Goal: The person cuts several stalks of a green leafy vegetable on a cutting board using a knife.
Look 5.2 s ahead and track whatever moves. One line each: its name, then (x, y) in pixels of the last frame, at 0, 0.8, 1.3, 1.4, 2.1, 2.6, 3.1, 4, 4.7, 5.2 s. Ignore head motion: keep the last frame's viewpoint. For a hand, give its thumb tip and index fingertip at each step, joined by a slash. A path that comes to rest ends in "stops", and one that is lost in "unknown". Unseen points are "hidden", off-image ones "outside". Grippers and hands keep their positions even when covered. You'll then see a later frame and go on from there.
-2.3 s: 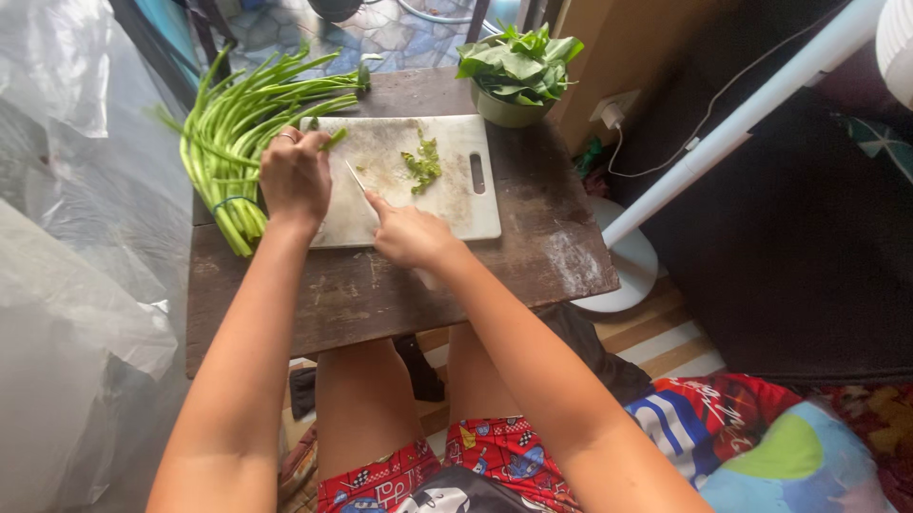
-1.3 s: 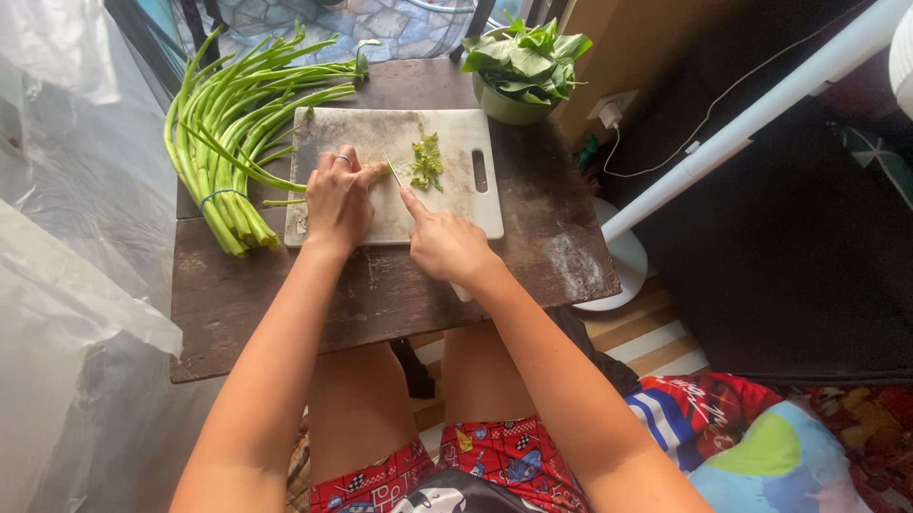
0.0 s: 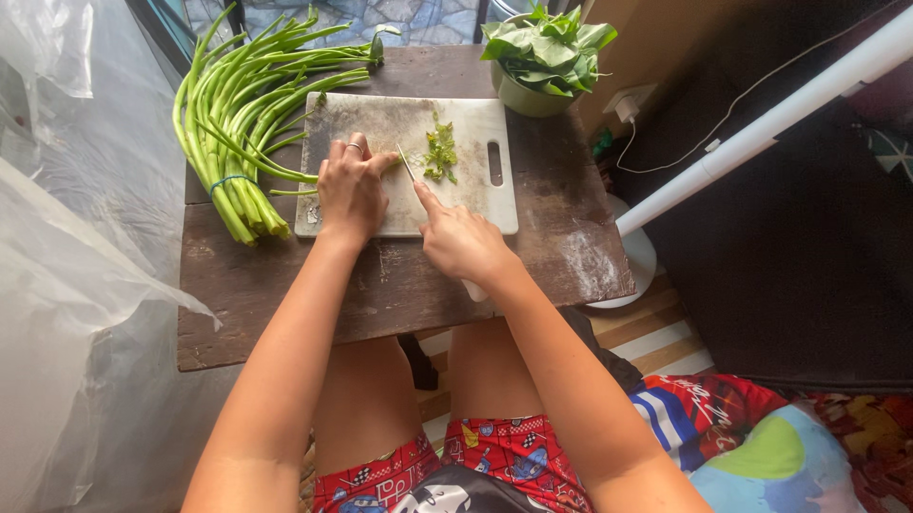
right hand: (425, 225)/(420, 180) (438, 244)/(422, 189) (423, 230)/(413, 179) (420, 229)/(412, 181) (434, 240)/(425, 192) (410, 231)/(406, 184) (423, 231)/(409, 176) (415, 225)/(412, 180) (414, 232)/(409, 182) (416, 215)/(416, 166)

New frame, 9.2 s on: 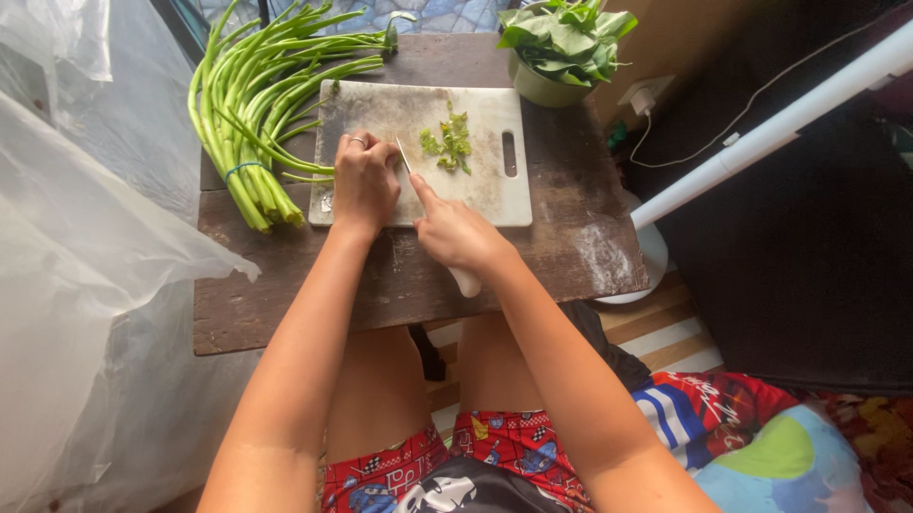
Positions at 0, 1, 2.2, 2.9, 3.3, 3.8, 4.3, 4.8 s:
white-handled kitchen knife: (409, 172) (414, 178) (411, 178) (414, 183) (427, 163) (411, 180) (415, 188) (416, 180)
right hand: (422, 222)/(420, 171) (424, 226)/(418, 174) (419, 224)/(417, 174) (437, 235)/(422, 179) (430, 210)/(433, 158) (425, 230)/(417, 178) (433, 241)/(425, 187) (426, 229)/(421, 178)

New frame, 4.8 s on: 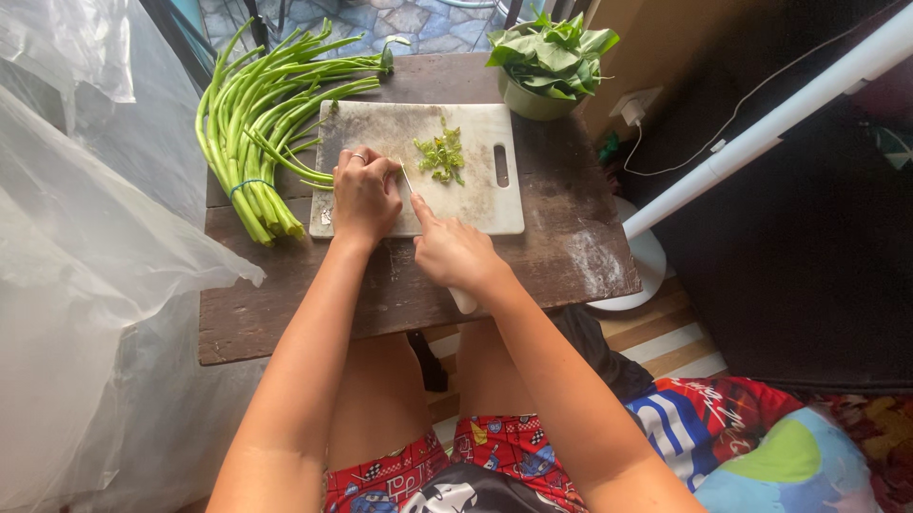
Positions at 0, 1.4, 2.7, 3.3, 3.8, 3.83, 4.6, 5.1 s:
white-handled kitchen knife: (412, 192) (409, 191) (406, 192) (438, 179) (438, 210) (437, 208) (454, 193) (443, 191)
small handful of green stalks: (320, 178) (319, 180) (318, 182) (325, 188) (327, 189) (327, 189) (336, 189) (335, 190)
left hand: (392, 176)/(397, 170) (393, 174)/(393, 173) (389, 175)/(390, 173) (402, 174)/(399, 171) (397, 182)/(400, 172) (396, 182)/(400, 173) (381, 198)/(436, 154) (389, 189)/(408, 142)
right hand: (422, 238)/(417, 190) (420, 239)/(417, 189) (417, 235)/(413, 189) (437, 225)/(442, 178) (449, 253)/(444, 207) (451, 252)/(445, 207) (483, 248)/(457, 195) (464, 242)/(446, 188)

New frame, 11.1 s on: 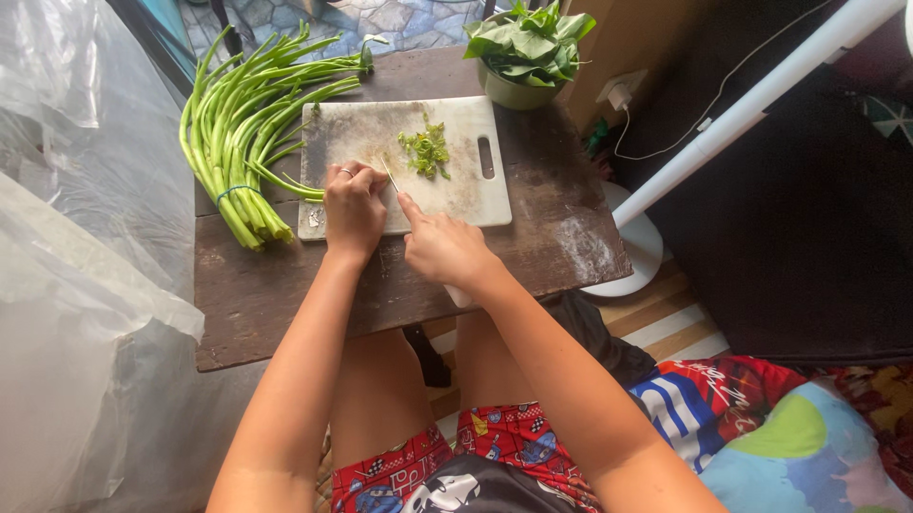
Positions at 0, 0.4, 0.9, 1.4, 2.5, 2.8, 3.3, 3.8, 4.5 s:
white-handled kitchen knife: (398, 191) (399, 192) (398, 191) (398, 192) (397, 185) (409, 186) (395, 191) (405, 207) (416, 201)
right hand: (414, 236)/(403, 189) (411, 240)/(406, 193) (410, 240)/(405, 191) (409, 241)/(406, 193) (419, 233)/(406, 182) (420, 233)/(413, 188) (406, 237)/(402, 189) (418, 256)/(409, 206) (438, 250)/(425, 199)

